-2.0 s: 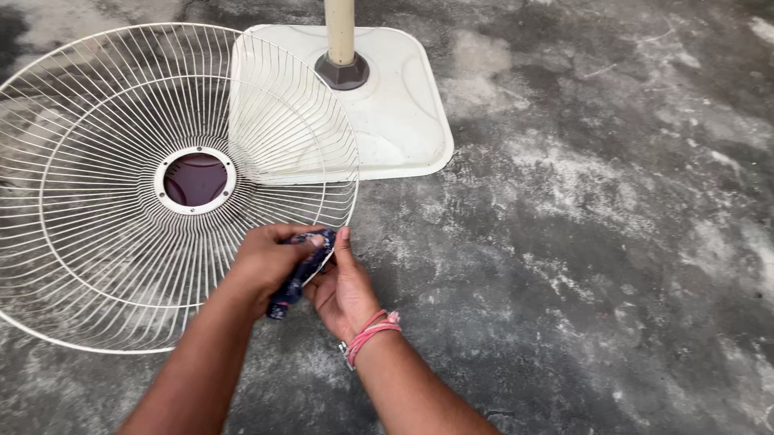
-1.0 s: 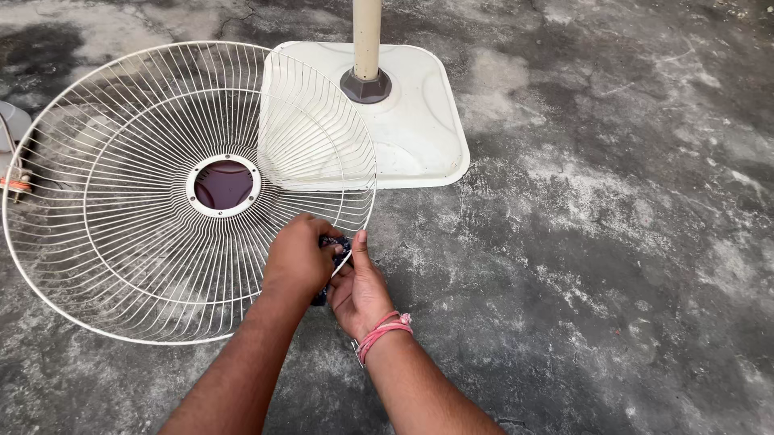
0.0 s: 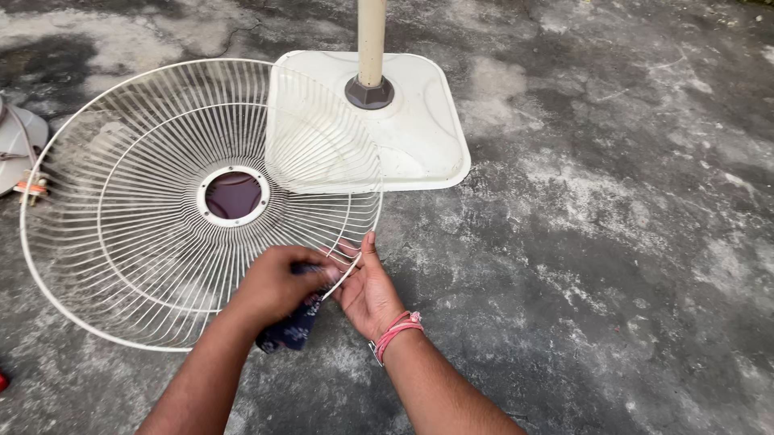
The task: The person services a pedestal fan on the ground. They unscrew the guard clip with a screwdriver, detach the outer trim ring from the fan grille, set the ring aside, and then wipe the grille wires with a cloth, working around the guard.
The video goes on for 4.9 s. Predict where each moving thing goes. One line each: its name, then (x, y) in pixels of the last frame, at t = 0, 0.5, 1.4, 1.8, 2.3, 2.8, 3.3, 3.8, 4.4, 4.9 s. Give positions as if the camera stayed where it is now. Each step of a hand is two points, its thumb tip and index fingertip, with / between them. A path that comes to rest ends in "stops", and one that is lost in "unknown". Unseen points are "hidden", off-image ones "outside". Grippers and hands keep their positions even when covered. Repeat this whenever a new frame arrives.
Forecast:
dark blue floral cloth: (294, 317) (326, 281) (329, 276) (340, 258) (280, 291) (317, 266) (346, 239) (347, 256) (350, 235) (346, 258)
left hand: (333, 280)/(329, 260) (348, 253)/(342, 251) (346, 249)/(344, 246) (347, 250)/(344, 243) (306, 318)/(284, 290) (323, 227)/(309, 224) (346, 239)/(334, 231) (358, 237)/(347, 232) (350, 237)/(345, 231) (359, 232)/(356, 227)
right hand: (372, 233)/(331, 241) (373, 239)/(339, 242) (371, 235)/(337, 241) (371, 233)/(338, 239) (372, 226)/(333, 240) (367, 230)/(337, 237) (371, 234)/(360, 222) (372, 237)/(355, 225) (369, 234)/(357, 220) (370, 237)/(354, 226)

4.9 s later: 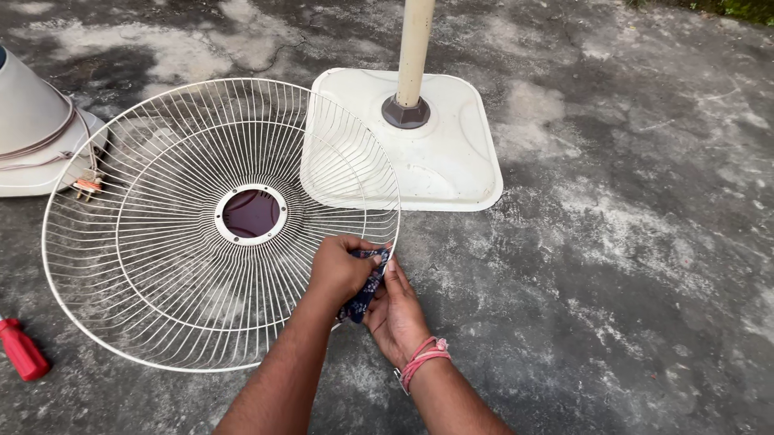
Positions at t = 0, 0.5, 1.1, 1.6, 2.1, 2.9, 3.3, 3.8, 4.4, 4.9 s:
white wire fan grille: (239, 217) (240, 218) (239, 218) (234, 223) (229, 227) (230, 226) (228, 225) (228, 226) stops
dark blue floral cloth: (366, 284) (376, 258) (378, 255) (334, 264) (337, 271) (354, 259) (356, 270) (357, 273) (353, 270) (352, 267)
left hand: (382, 257)/(379, 251) (367, 261)/(367, 253) (377, 250)/(376, 239) (331, 260)/(336, 247) (339, 242)/(334, 225) (362, 270)/(348, 253) (357, 281)/(350, 265) (366, 260)/(362, 260) (357, 273)/(354, 262) (350, 269)/(340, 261)
right hand: (394, 264)/(378, 250) (393, 261)/(381, 244) (391, 260)/(370, 249) (386, 256)/(363, 256) (381, 258)/(361, 263) (383, 258)/(362, 263) (382, 259)/(364, 267) (383, 259)/(365, 264) (379, 258)/(360, 263) (377, 258)/(356, 260)

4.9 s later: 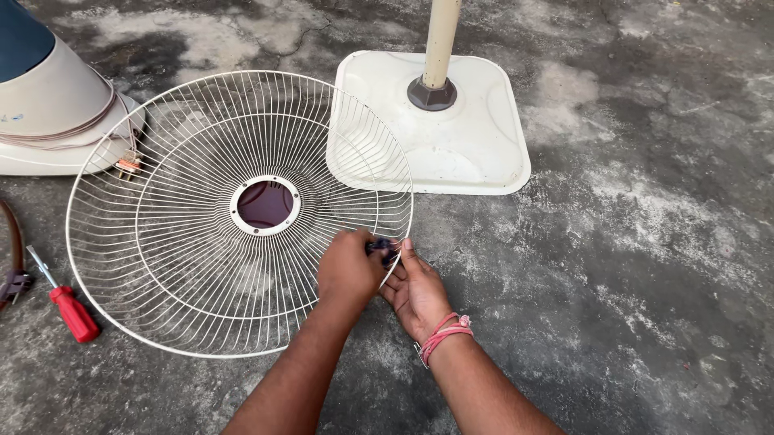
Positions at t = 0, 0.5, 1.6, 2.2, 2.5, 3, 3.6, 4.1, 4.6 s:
dark blue floral cloth: (383, 251) (383, 254) (372, 245) (379, 256) (378, 260) (377, 250) (376, 254) (376, 250) (351, 268)
left hand: (381, 253)/(371, 245) (388, 254)/(381, 248) (376, 245)/(365, 239) (384, 245)/(377, 244) (385, 250)/(376, 246) (377, 257)/(372, 244) (379, 261)/(374, 249) (378, 254)/(373, 247) (362, 246)/(364, 249)
right hand: (409, 242)/(387, 244) (409, 242)/(389, 249) (407, 233)/(376, 242) (409, 235)/(380, 245) (409, 236)/(377, 248) (406, 234)/(377, 249) (406, 234)/(376, 249) (406, 234)/(379, 248) (406, 234)/(369, 244)

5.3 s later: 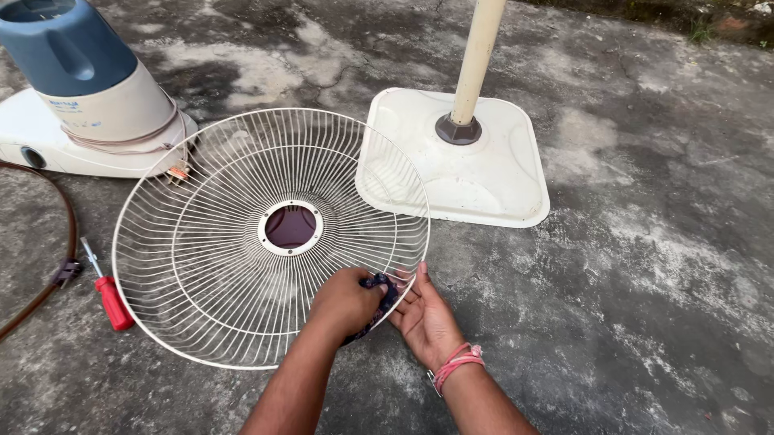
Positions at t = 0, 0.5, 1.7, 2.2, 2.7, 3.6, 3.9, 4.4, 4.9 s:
dark blue floral cloth: (380, 298) (394, 276) (388, 292) (388, 290) (394, 281) (376, 286) (377, 266) (396, 273) (394, 282)
left hand: (382, 289)/(373, 283) (400, 278)/(390, 271) (400, 266)/(398, 276) (403, 271)/(396, 273) (390, 288)/(392, 273) (376, 289)/(368, 280) (380, 267)/(371, 258) (404, 268)/(393, 267) (393, 286)/(390, 273)

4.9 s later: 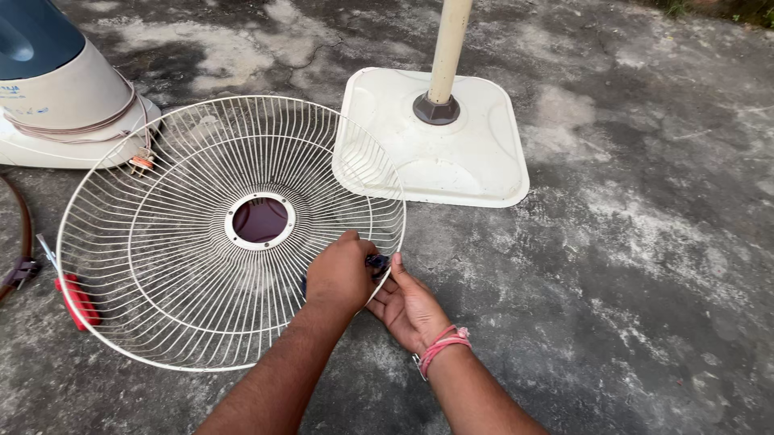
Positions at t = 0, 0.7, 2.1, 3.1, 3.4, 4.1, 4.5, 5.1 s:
white wire fan grille: (248, 226) (246, 226) (239, 224) (239, 226) (235, 230) stops
dark blue floral cloth: (376, 266) (364, 280) (369, 272) (328, 288) (353, 265) (364, 247) (365, 268) (360, 272)
left hand: (375, 269)/(372, 257) (382, 259)/(376, 260) (366, 277)/(363, 266) (330, 292)/(326, 279) (354, 268)/(344, 259) (366, 251)/(358, 245) (374, 239)/(376, 247) (376, 248)/(372, 249)
right hand: (399, 257)/(373, 265) (396, 256)/(373, 264) (392, 260)/(370, 265) (380, 261)/(356, 268) (391, 250)/(358, 262) (389, 251)/(364, 250) (387, 252)/(368, 256) (384, 251)/(361, 259)

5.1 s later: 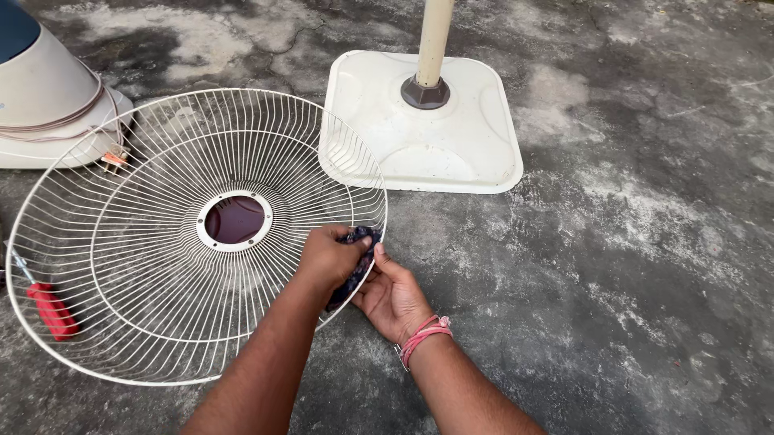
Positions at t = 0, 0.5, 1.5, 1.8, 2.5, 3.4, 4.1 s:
left hand: (371, 240)/(368, 240) (369, 233)/(370, 239) (349, 265)/(346, 253) (362, 251)/(363, 256) (367, 258)/(361, 258) (347, 279)/(351, 260) (345, 281)/(342, 258)

